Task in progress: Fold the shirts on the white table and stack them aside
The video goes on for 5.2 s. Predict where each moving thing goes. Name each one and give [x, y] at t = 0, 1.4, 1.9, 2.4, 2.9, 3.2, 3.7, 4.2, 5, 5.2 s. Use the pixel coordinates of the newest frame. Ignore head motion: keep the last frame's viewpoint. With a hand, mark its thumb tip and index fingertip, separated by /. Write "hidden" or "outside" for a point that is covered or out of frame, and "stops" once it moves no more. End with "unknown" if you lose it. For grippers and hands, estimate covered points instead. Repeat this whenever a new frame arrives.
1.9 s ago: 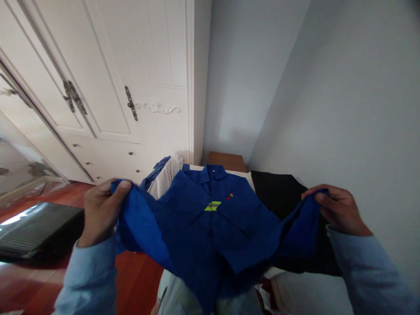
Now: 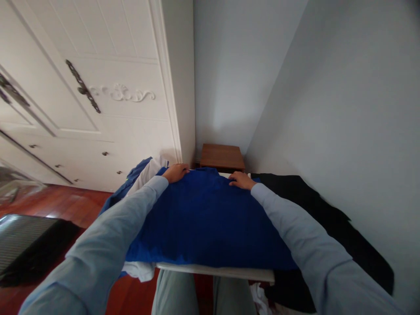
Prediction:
royal blue collared shirt: [207, 217] [208, 215] [203, 214] [199, 210] [204, 216] [203, 222] stops
left hand: [188, 171]/[189, 173] [188, 172]/[188, 170] [205, 195]/[205, 183] [180, 189]/[173, 178] [179, 222]/[175, 205] [207, 247]/[207, 223] [192, 247]/[191, 227] [165, 240]/[159, 225] [181, 265]/[178, 263] [192, 254]/[191, 256]
right hand: [230, 184]/[228, 180] [231, 175]/[228, 174] [203, 191]/[201, 182] [223, 189]/[227, 179] [244, 225]/[247, 211] [227, 251]/[229, 227] [265, 263]/[268, 235] [214, 252]/[219, 230] [228, 295]/[221, 279] [224, 282]/[218, 271]

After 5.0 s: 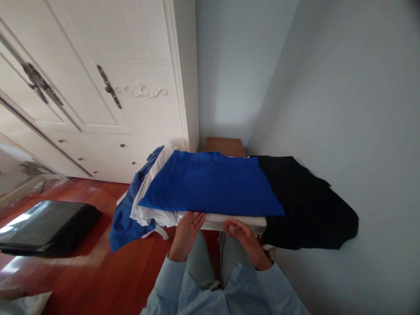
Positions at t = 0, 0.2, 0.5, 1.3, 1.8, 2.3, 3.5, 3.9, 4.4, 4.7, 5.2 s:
royal blue collared shirt: [210, 183] [210, 183] [211, 181] [213, 182] [213, 181] [211, 181] [314, 220] [296, 195] [285, 203] [287, 203] [290, 201]
left hand: [196, 213]/[194, 212] [204, 206]/[203, 206] [204, 201]/[204, 200] [162, 197]/[155, 200] [164, 188]/[161, 188] [163, 185]/[160, 185] [265, 148]/[262, 146] [262, 136]/[259, 135] [251, 144]/[248, 144] [264, 155]/[262, 148] [295, 202]/[292, 189]
right hand: [231, 225]/[226, 222] [228, 219]/[224, 216] [246, 206]/[243, 203] [273, 174]/[263, 182] [250, 157]/[244, 165] [237, 161]/[238, 159] [394, 266]/[386, 282] [347, 218]/[342, 225] [334, 226]/[330, 230] [347, 242]/[322, 238] [314, 174]/[308, 171]

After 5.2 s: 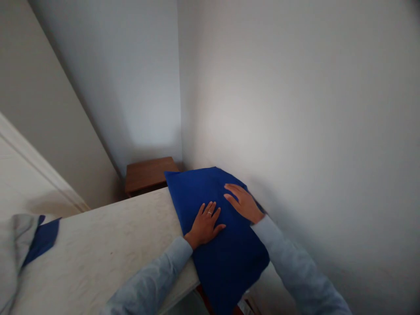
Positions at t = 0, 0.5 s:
left hand: [224, 225]/[220, 209] [213, 234]/[205, 215]

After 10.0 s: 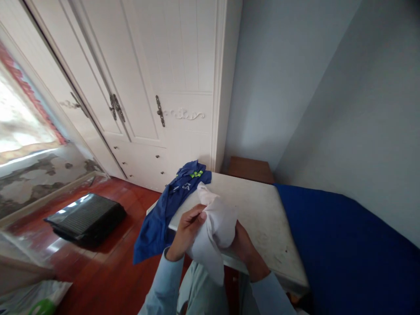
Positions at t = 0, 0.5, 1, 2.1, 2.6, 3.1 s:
white T-shirt with CHINA print: [213, 229] [228, 246] [245, 261] [252, 224] [242, 234] [234, 231]
left hand: [207, 212]/[212, 214] [220, 245]/[219, 229] [220, 235]/[221, 231] [183, 169]/[182, 167] [221, 218]/[220, 209] [208, 251]/[216, 231]
right hand: [230, 215]/[220, 216] [243, 219]/[243, 207] [272, 225]/[273, 218] [371, 219]/[371, 214] [286, 244]/[281, 234] [259, 275]/[253, 248]

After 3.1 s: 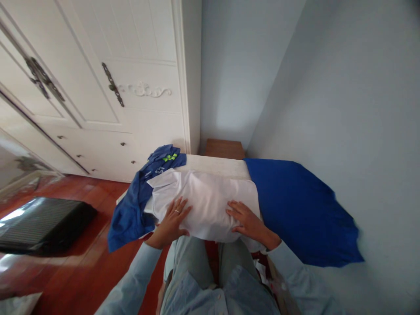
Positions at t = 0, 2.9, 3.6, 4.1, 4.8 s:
white T-shirt with CHINA print: [209, 204] [216, 201] [225, 200] [220, 201] [217, 201]
left hand: [187, 225]/[192, 207] [184, 178]/[185, 172] [181, 176]/[176, 169] [163, 154]/[163, 156] [193, 186]/[194, 176]
right hand: [230, 232]/[225, 213] [268, 171]/[269, 171] [288, 186]/[292, 188] unknown

